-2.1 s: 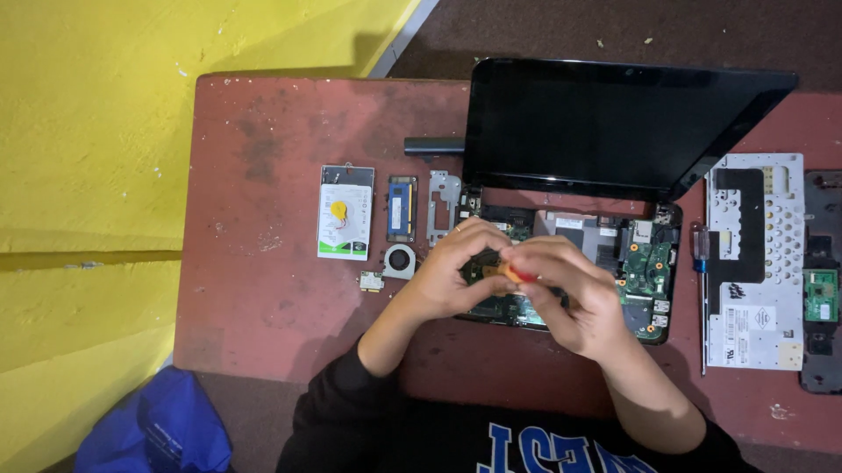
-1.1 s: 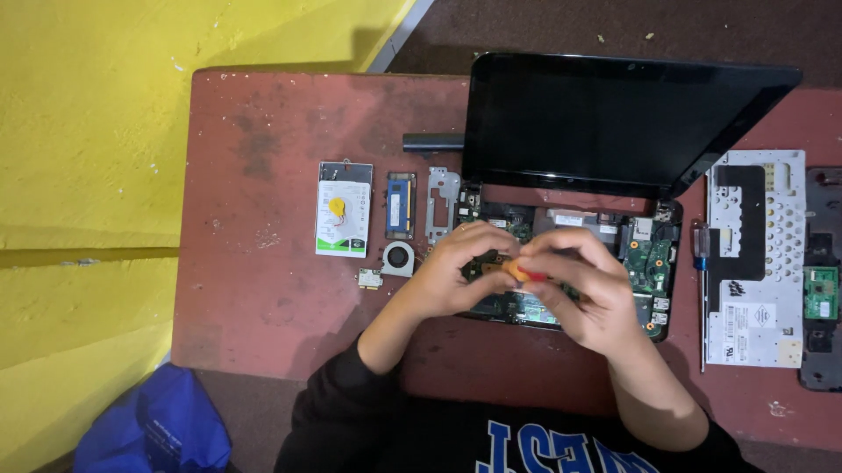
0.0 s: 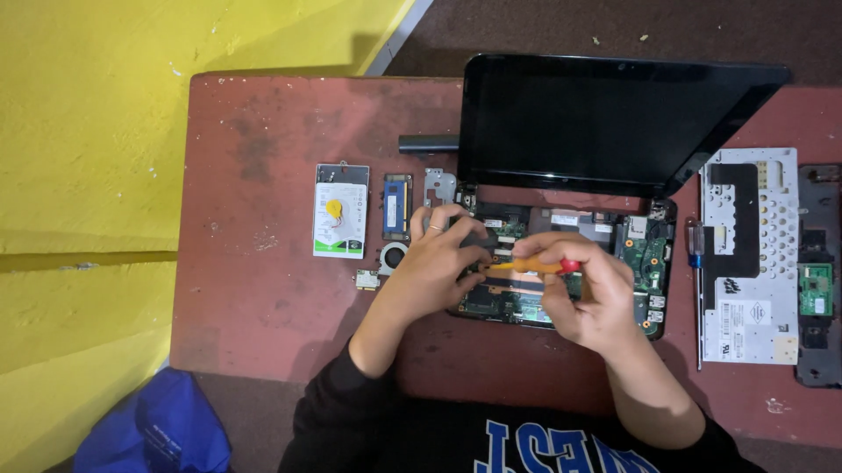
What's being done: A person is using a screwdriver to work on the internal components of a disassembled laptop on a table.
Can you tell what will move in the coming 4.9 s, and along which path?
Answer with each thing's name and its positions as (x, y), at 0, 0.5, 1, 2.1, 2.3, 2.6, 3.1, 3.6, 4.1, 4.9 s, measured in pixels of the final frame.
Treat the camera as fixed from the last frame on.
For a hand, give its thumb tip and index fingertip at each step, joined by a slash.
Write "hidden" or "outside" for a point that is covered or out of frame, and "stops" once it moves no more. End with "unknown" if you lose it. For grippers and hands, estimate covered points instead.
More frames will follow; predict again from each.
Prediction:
orange screwdriver with red cap: (533, 265) (551, 262) (542, 259) (713, 266) (719, 283) (691, 303) (682, 311) (678, 320) stops
copper heatsink plate with black strip: (512, 279) (512, 279) (512, 279) (512, 279) (512, 279) (512, 279) (512, 279) (513, 282) (480, 317) (397, 343)
left hand: (480, 274)/(479, 264) (435, 270)/(433, 269) (387, 309)/(381, 302) (390, 309)/(396, 290) (412, 312)/(421, 293) (475, 314)/(483, 289) (504, 296)/(499, 258) (504, 292)/(497, 261) (470, 331)/(461, 296) (408, 377)/(395, 342)
right hand: (547, 269)/(537, 254) (572, 268)/(573, 257) (560, 270)/(568, 250) (717, 245)/(758, 213) (717, 261)/(747, 230) (676, 277)/(691, 252) (681, 268)/(684, 254) (683, 268)/(684, 254) (682, 269)/(684, 252) (685, 254)/(684, 244)

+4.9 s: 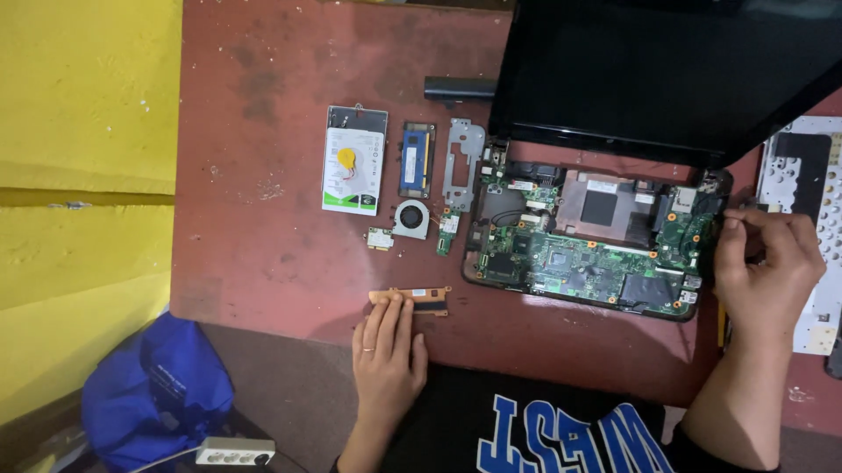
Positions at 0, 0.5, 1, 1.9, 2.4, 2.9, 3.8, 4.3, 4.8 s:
orange screwdriver with red cap: (722, 300) (722, 300) (722, 300) (722, 300) (722, 300) (722, 300) (739, 288) (793, 289) outside
copper heatsink plate with black strip: (409, 302) (397, 278) (396, 274) (400, 275) (400, 269) (402, 270) (410, 267) stops
left hand: (419, 336)/(406, 301) (423, 320)/(396, 278) (424, 317)/(394, 274) (421, 318)/(397, 276) (419, 314)/(399, 270) (420, 314)/(400, 272) (524, 298)/(538, 279) (648, 322)/(675, 263) (602, 319)/(619, 285)
right hand: (739, 224)/(739, 213) (735, 227)/(736, 214) (738, 228)/(736, 216) (737, 225)/(741, 211) (734, 224)/(739, 209) (736, 225)/(744, 211) (731, 247)/(749, 245) (762, 309)/(830, 234) outside

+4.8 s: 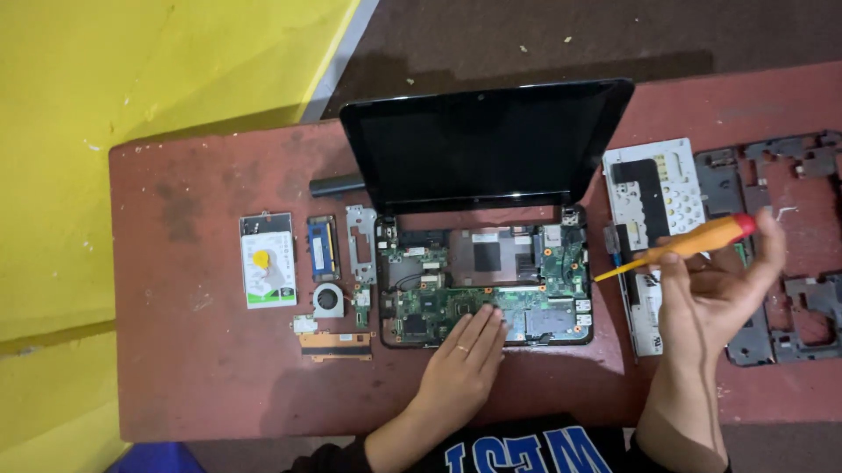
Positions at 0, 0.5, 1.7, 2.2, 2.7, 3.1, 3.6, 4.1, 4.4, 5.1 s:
orange screwdriver with red cap: (682, 247) (653, 247) (423, 244) (411, 242) (409, 253) (408, 254) (400, 252) (402, 253) (402, 257) (405, 249)
left hand: (502, 356)/(506, 322) (429, 312)/(411, 272) (423, 309)/(418, 271) (422, 304)/(418, 268) (401, 267)/(401, 232) (416, 252)/(423, 239) (435, 251)/(413, 239) (432, 254)/(431, 233) (424, 261)/(422, 238) (422, 252)/(424, 241)
right hand: (668, 250)/(761, 213) (653, 241)/(742, 229) (437, 251)/(450, 232) (419, 243)/(428, 224) (426, 257)/(413, 243) (408, 262)/(406, 246) (407, 261)/(398, 251) (405, 258)/(391, 238) (402, 265)/(396, 246) (412, 254)/(397, 233)

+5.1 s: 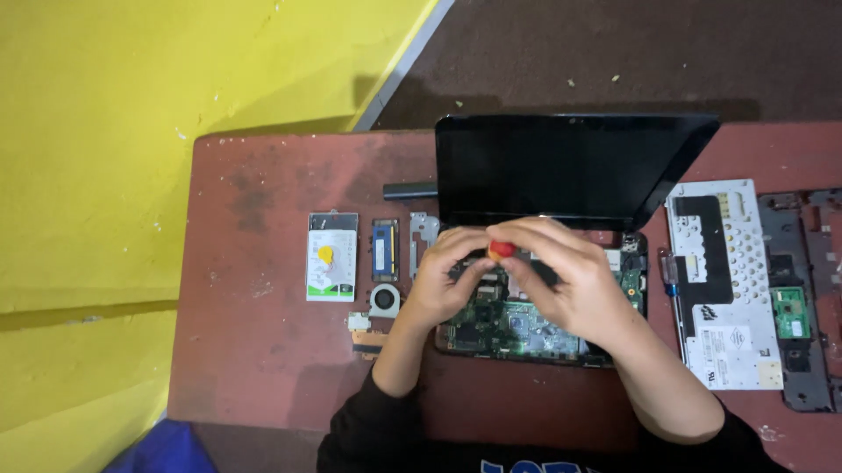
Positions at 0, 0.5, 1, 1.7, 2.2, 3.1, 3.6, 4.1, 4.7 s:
orange screwdriver with red cap: (496, 251) (494, 249) (491, 251) (493, 245) (472, 244) (436, 236) (474, 251) (473, 258) (486, 280)
left hand: (496, 259)/(500, 247) (499, 260)/(498, 240) (497, 258)/(490, 239) (496, 257)/(493, 240) (484, 255)/(481, 238) (458, 250)/(452, 236) (486, 267)/(481, 247) (490, 271)/(484, 252) (498, 284)/(499, 260)
right hand: (501, 256)/(490, 235) (495, 259)/(485, 235) (493, 258)/(475, 238) (522, 250)/(487, 223) (522, 253)/(490, 220) (525, 275)/(513, 276) (743, 344)/(742, 317) (768, 354)/(762, 336) (773, 343)/(778, 340)

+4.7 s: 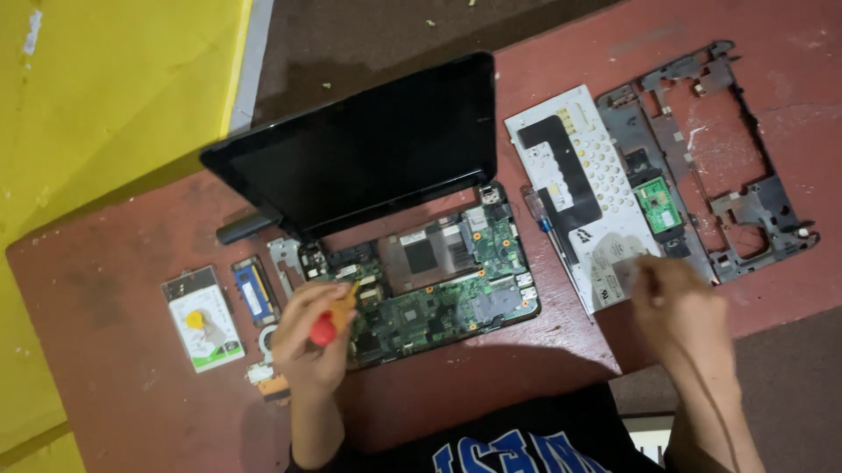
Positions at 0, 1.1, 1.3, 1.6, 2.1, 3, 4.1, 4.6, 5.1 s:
orange screwdriver with red cap: (338, 315) (398, 288) (395, 289) (390, 291) (388, 296) (354, 297) (366, 324) (359, 300) (360, 292)
left hand: (356, 312)/(343, 292) (392, 347)/(373, 312) (391, 347)/(374, 312) (389, 349)/(372, 313) (390, 348)/(373, 312) (389, 345)/(374, 312) (378, 303)/(358, 302) (368, 300)/(361, 289) (373, 302)/(367, 280)
right hand: (639, 271)/(643, 266) (397, 297)/(397, 272) (394, 298)/(392, 281) (390, 298)/(385, 279) (385, 298)/(383, 283) (352, 301)/(341, 276) (352, 338)/(338, 318) (353, 331)/(343, 308) (356, 330)/(338, 308)

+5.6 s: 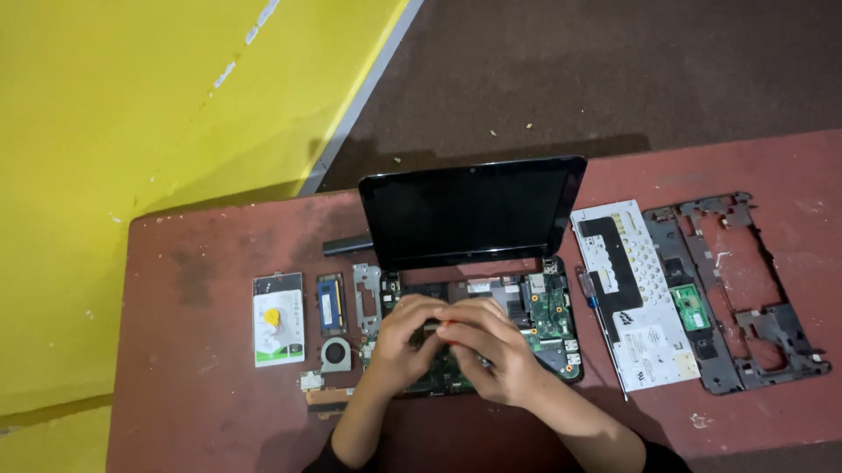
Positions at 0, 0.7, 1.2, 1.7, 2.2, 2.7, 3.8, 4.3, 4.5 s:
orange screwdriver with red cap: (446, 325) (457, 326) (459, 329) (447, 328) (449, 318) (456, 320) (431, 330) (418, 322) (419, 323)
left hand: (449, 336)/(453, 312) (454, 337)/(460, 315) (455, 328)/(451, 309) (460, 326)/(448, 310) (449, 322)/(449, 302) (459, 327)/(455, 310) (452, 338)/(449, 315) (441, 333)/(436, 312) (443, 335)/(439, 316)
right hand: (452, 350)/(438, 332) (450, 351)/(443, 337) (448, 343)/(444, 319) (444, 342)/(443, 316) (458, 326)/(441, 310) (457, 331)/(453, 301) (455, 322)/(449, 316) (476, 321)/(455, 309) (476, 321)/(454, 311)

